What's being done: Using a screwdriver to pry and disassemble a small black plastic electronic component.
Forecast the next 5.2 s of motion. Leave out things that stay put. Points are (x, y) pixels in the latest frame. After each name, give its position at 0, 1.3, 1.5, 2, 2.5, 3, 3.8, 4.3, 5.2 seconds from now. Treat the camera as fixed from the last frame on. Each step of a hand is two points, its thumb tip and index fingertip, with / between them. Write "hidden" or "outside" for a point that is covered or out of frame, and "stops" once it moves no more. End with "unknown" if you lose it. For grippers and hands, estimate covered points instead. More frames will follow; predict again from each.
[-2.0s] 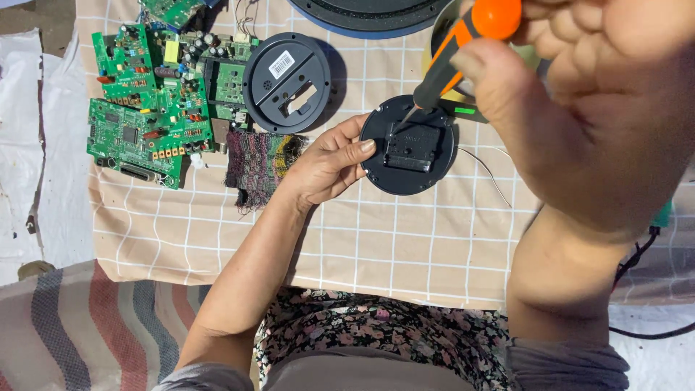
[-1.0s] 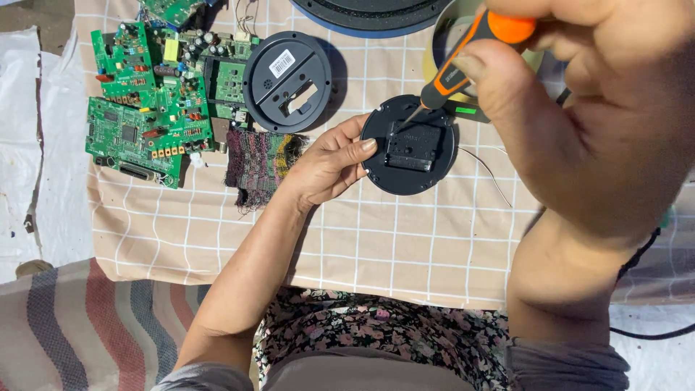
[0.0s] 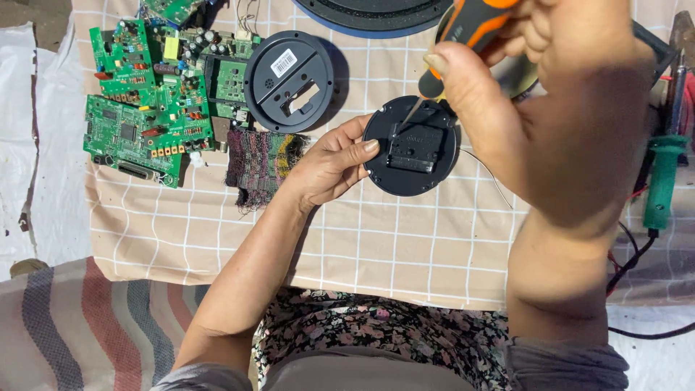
orange and black screwdriver: (454, 50) (467, 59) (446, 65) (448, 65) (446, 77) (443, 73) (443, 65) (451, 82) (440, 66)
right hand: (445, 48)/outside (510, 55)/(521, 31) (495, 44)/(505, 21) (491, 57)/(505, 32) (487, 59)/(502, 34) (476, 59)/(494, 33) (474, 59)/(497, 29) (487, 84)/(518, 52) (468, 68)/(502, 33)

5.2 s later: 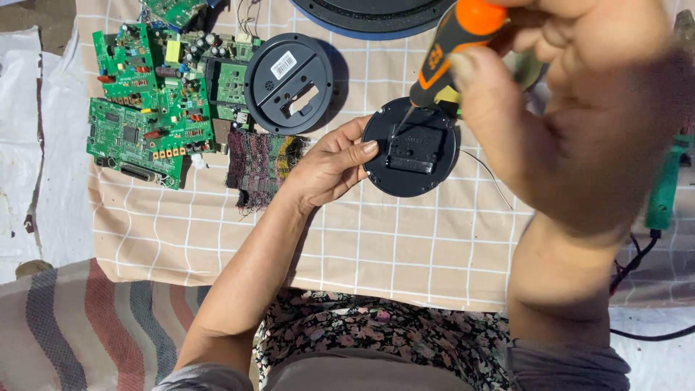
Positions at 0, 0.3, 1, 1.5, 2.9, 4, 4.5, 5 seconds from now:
right hand: (473, 65)/(507, 28) (477, 72)/(512, 37) (464, 69)/(502, 31) (453, 55)/(491, 14) (425, 64)/outside (436, 61)/outside (434, 64)/outside (434, 62)/outside

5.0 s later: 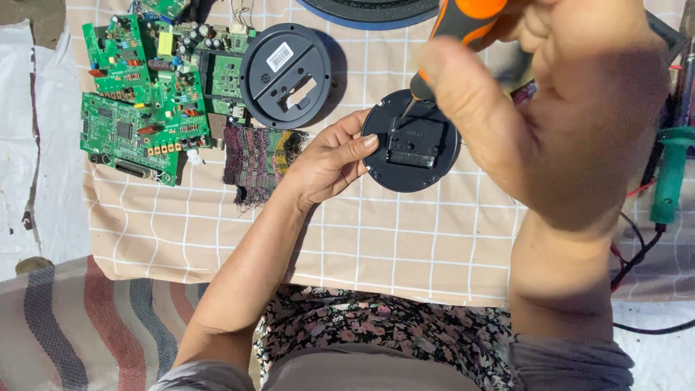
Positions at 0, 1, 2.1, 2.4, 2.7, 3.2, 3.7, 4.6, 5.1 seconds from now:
orange and black screwdriver: (445, 52) (442, 45) (427, 51) (432, 71) (409, 84) (431, 65) (437, 62) (437, 69) (445, 66)
right hand: (434, 54)/outside (445, 52)/outside (413, 63)/outside (405, 63)/(427, 25) (376, 84)/(391, 18) (395, 63)/outside (417, 60)/outside (430, 73)/(485, 15) (433, 77)/(487, 23)

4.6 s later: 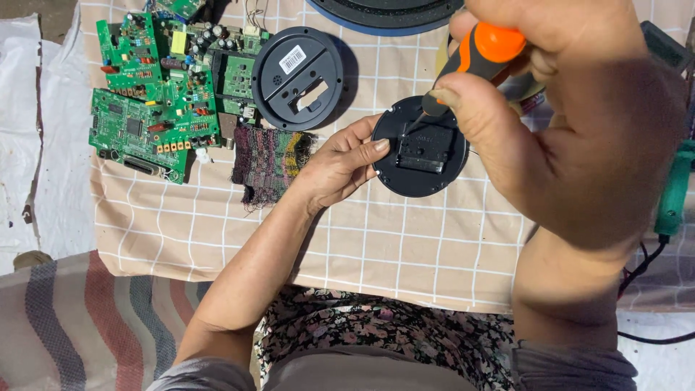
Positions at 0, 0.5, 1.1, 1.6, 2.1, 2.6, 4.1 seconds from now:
orange and black screwdriver: (460, 74) (468, 71) (455, 64) (457, 64) (465, 65) (464, 59) (460, 59)
right hand: (453, 77)/(513, 22) (456, 81)/(514, 29) (449, 68)/(507, 18) (450, 72)/(507, 24) (463, 80)/(523, 33) (451, 67)/(508, 17) (460, 72)/(522, 28)

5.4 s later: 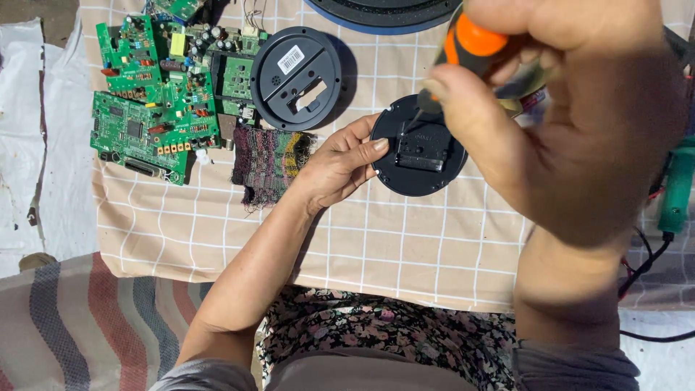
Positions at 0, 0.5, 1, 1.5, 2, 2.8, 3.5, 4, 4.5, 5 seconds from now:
orange and black screwdriver: (450, 71) (473, 63) (458, 51) (460, 62) (468, 66) (465, 66) (447, 57) (450, 68) (473, 58) (466, 57)
right hand: (456, 74)/(516, 37) (464, 65)/(525, 27) (461, 60)/(521, 21) (448, 58)/(501, 2) (483, 66)/outside (477, 49)/(523, 8) (417, 64)/outside (434, 70)/outside (453, 40)/(497, 12) (452, 55)/(514, 5)

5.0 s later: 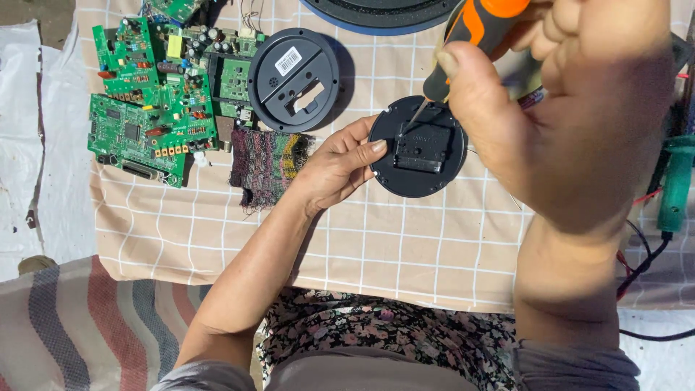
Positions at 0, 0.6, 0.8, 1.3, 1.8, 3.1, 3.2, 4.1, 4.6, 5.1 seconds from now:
orange and black screwdriver: (458, 56) (494, 54) (494, 55) (472, 54) (475, 52) (459, 62) (458, 62) (440, 77) (445, 73) (452, 69)
right hand: (445, 55)/(505, 5) (515, 55)/(606, 1) (506, 53)/outside (481, 57)/outside (489, 39)/outside (481, 50)/(546, 4) (482, 53)/(547, 8) (461, 62)/(519, 18) (470, 65)/(528, 24) (464, 69)/(520, 29)

